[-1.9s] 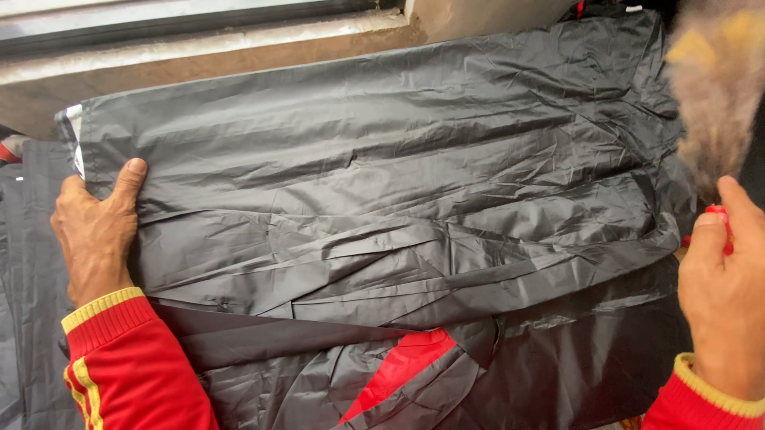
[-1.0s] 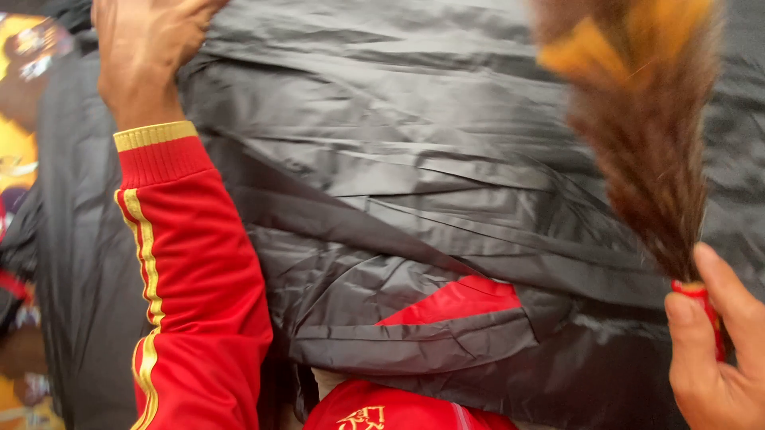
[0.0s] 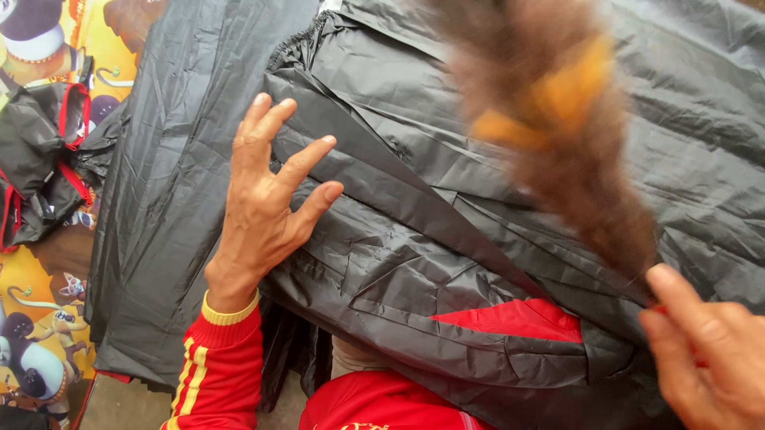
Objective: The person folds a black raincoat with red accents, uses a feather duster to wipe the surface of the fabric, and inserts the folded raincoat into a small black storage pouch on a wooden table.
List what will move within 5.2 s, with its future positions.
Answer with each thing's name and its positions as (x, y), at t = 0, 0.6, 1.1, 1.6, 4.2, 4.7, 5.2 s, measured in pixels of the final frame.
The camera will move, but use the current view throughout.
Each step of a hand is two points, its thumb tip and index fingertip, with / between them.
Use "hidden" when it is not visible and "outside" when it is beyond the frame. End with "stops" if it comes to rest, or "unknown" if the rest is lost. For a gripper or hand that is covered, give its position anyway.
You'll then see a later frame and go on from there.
brown feather duster with red handle: (580, 173) (480, 172) (558, 86) (653, 139) outside stops
left hand: (338, 184)/(332, 142) (349, 183)/(335, 157) (379, 117)/(371, 93) outside outside outside (537, 74)/(548, 3)
right hand: (650, 310)/(660, 274) (591, 249)/(583, 217) (562, 248)/(586, 178) (690, 302)/(707, 252) unknown

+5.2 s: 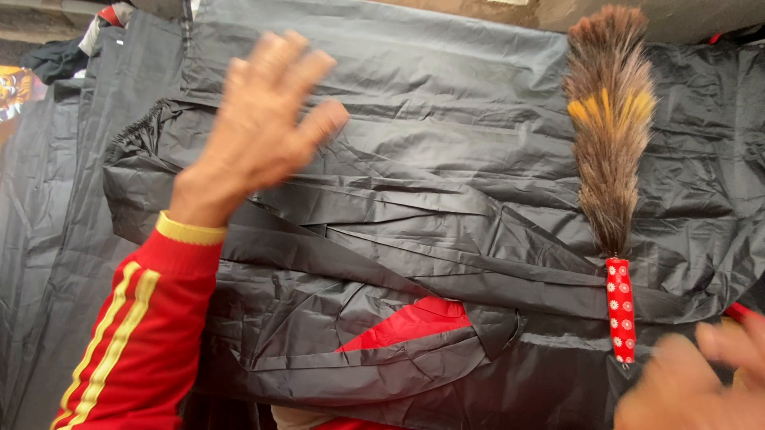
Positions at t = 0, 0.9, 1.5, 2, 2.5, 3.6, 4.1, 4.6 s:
brown feather duster with red handle: (610, 179) (264, 102) (386, 114) (404, 131) (404, 131) (538, 158) (554, 205) (661, 199)
left hand: (340, 113)/(330, 59) (366, 203)/(359, 150) (370, 200)/(362, 143) (372, 197)/(371, 139) stops
right hand: (676, 345)/(704, 337) (330, 180)/(330, 148) (443, 217)/(439, 177) unknown

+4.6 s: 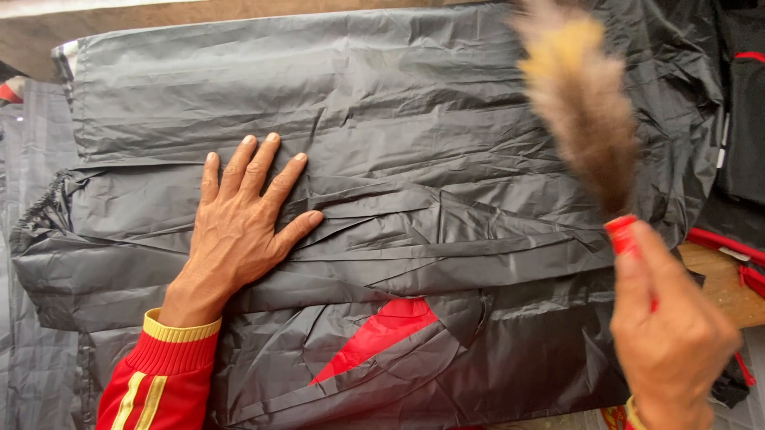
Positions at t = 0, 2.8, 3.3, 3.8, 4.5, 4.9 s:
brown feather duster with red handle: (595, 143) (335, 245) (308, 186) (524, 246) (578, 275) (565, 277)
right hand: (625, 250)/(636, 228) (424, 307)/(412, 278) (357, 245)/(348, 217) (534, 264)/(536, 244) (585, 285)/(597, 271) (577, 278)/(587, 275)

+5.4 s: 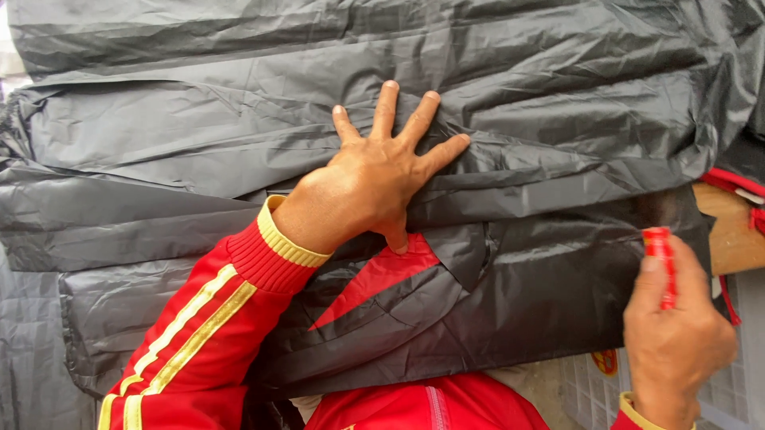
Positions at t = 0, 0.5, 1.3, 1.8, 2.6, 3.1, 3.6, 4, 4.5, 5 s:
black raincoat with red accents: (394, 155) (394, 155) (392, 171) (382, 193) (397, 178) (408, 198) (408, 196) (412, 183) (408, 184) (411, 195)
brown feather duster with red handle: (654, 227) outside (574, 272) (343, 368) (639, 300) (481, 305) (368, 352) (429, 347) (661, 304) (434, 342)
left hand: (403, 264)/(466, 136) (402, 322)/(464, 216) (255, 341)/(282, 314) (270, 301)/(293, 305) (266, 305)/(288, 276) (317, 319)/(325, 300) (325, 302)/(339, 278) (317, 332)/(343, 303) (303, 311)/(320, 284) (312, 309)/(325, 288)
right hand: (654, 259)/(670, 241) (762, 416)/(710, 382) (649, 369)/(641, 338) (443, 394)/(421, 364) (636, 418)/(633, 383) (526, 414)/(508, 380) outside/(460, 409) (537, 428)/(507, 402) outside/(655, 416) outside/(529, 425)

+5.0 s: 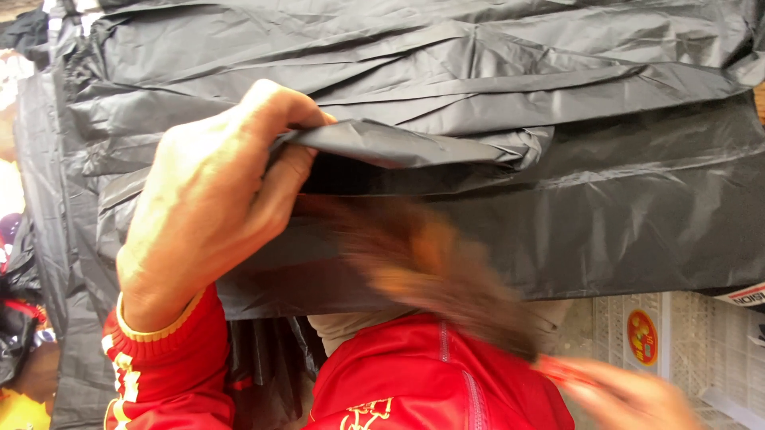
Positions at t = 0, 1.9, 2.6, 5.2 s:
black raincoat with red accents: (424, 107) (389, 81) (389, 81) hidden
brown feather duster with red handle: (454, 287) outside outside hidden
left hand: (300, 148)/(311, 125) (267, 233)/(220, 158) (310, 222)/(267, 153) unknown
right hand: (574, 390)/(550, 375) (588, 44)/outside (416, 26)/outside unknown

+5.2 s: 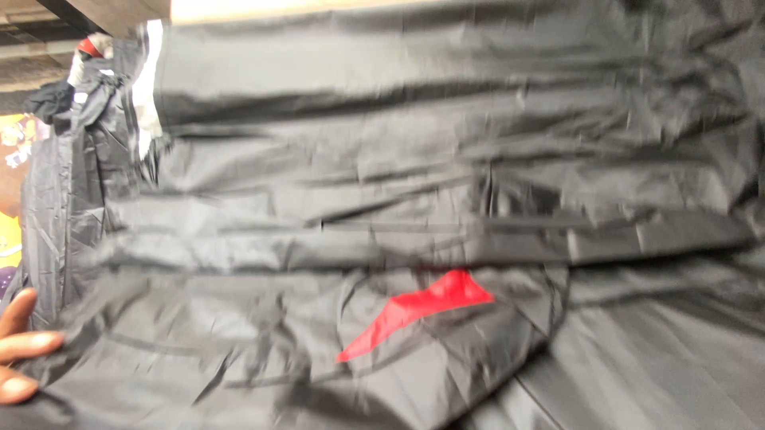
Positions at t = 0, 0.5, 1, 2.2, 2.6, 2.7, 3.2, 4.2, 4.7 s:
black raincoat with red accents: hidden (434, 181) (406, 184) (430, 186) (433, 187) (434, 181) (428, 189) (432, 81) (412, 104)

